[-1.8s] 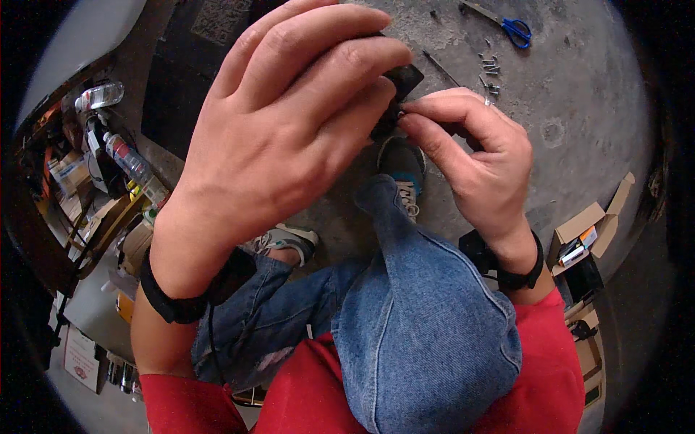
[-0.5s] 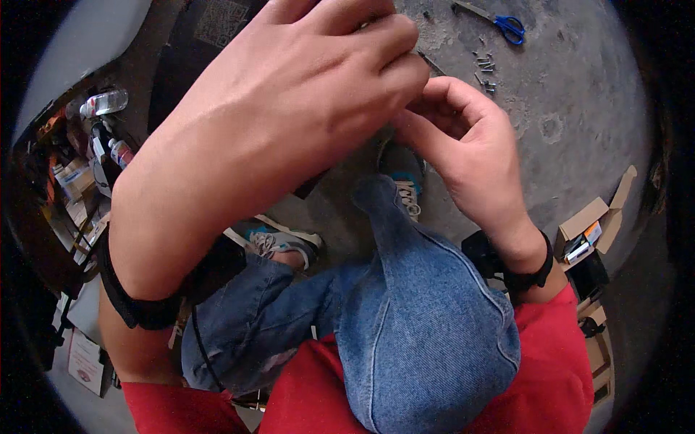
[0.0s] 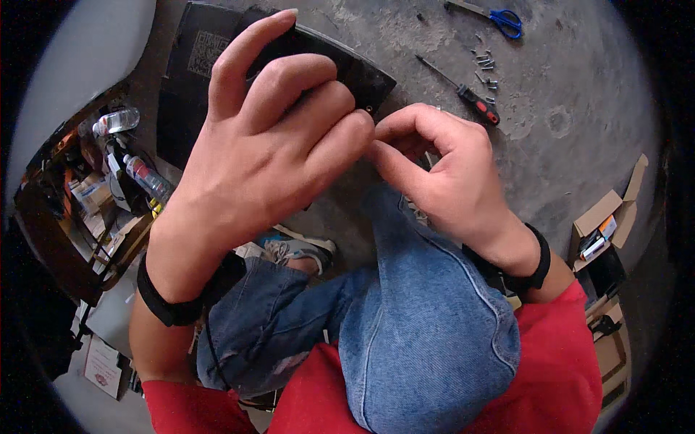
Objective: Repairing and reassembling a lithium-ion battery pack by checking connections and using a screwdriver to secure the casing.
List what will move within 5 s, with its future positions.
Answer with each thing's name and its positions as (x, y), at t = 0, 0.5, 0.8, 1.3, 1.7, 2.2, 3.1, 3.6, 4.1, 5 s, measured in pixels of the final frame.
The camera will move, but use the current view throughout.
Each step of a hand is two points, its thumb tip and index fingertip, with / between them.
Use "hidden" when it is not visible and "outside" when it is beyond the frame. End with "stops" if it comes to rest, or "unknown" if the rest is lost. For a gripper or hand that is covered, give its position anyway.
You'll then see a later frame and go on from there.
small black socket cap: hidden hidden hidden (364, 152) (355, 119) (358, 122) (363, 112) (359, 112) (366, 112) (360, 111)
left hand: (321, 153)/(352, 119) (317, 166)/(346, 133) (319, 162)/(351, 123) (333, 159)/(355, 128) (327, 164)/(349, 133) (344, 189)/(356, 150) (312, 160)/(340, 116) (307, 166)/(343, 122) (317, 160)/(354, 114) (321, 156)/(354, 112)
right hand: (376, 151)/(380, 136) (369, 167)/(382, 151) (370, 163)/(381, 147) (374, 156)/(382, 144) (380, 129)/(389, 126) (386, 118)/(391, 117) (378, 112)/(386, 122) (378, 109)/(386, 116) (379, 110)/(386, 116) (450, 95)/(447, 95)

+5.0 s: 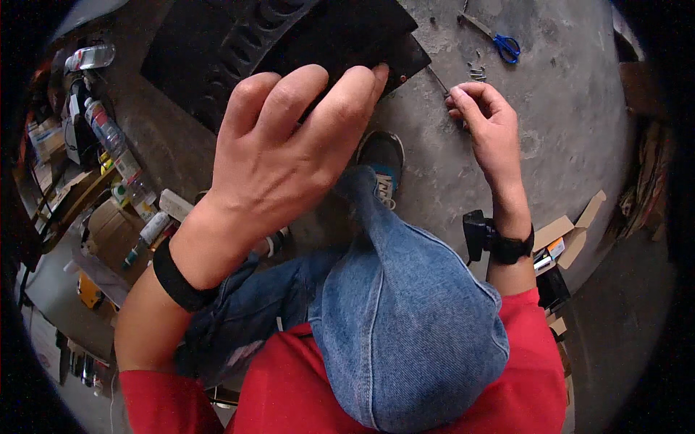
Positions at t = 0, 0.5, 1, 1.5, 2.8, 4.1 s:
black and red screwdriver: (442, 86) (450, 98) (502, 114) (582, 192) (543, 140) (523, 146)
left hand: (330, 113)/(387, 75) (339, 131)/(377, 83) (341, 133)/(382, 76) (335, 143)/(382, 79) stops
right hand: (454, 93)/(448, 92) (457, 118)/(467, 103) (523, 151)/(534, 132) unknown

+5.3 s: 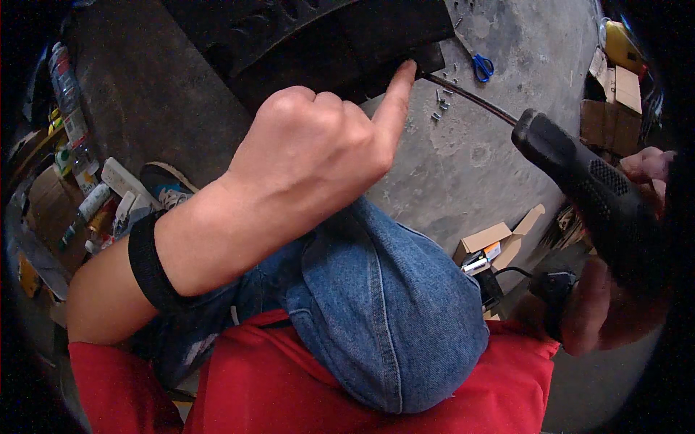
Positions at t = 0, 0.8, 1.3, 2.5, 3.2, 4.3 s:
black and red screwdriver: (538, 136) (550, 132) (543, 137) (555, 153) (570, 170) (404, 125)
left hand: (346, 123)/(404, 73) (344, 121)/(404, 73) (344, 122)/(405, 73) (344, 121)/(404, 72) (345, 118)/(404, 77) (317, 142)/(360, 73)
right hand: (586, 239)/(643, 161) (562, 230)/(632, 144) (569, 233)/(630, 150) (570, 240)/(616, 150) (596, 219)/(616, 163) (434, 127)/(446, 123)

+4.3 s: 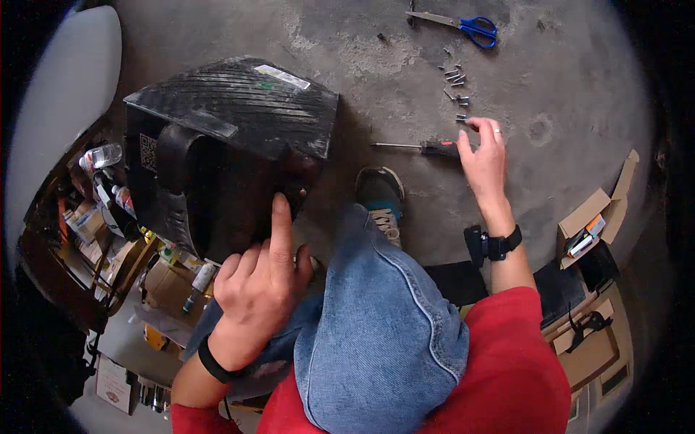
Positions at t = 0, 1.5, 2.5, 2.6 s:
small metal screw: (462, 118) (390, 97) (310, 158) (309, 159)
left hand: (294, 248)/(279, 198) (292, 236)/(295, 191) (309, 247)/(310, 221) (309, 247)/(310, 221)
right hand: (462, 133)/(473, 121) (393, 104)/(396, 95) (319, 168)/(310, 156) (317, 169)/(309, 157)

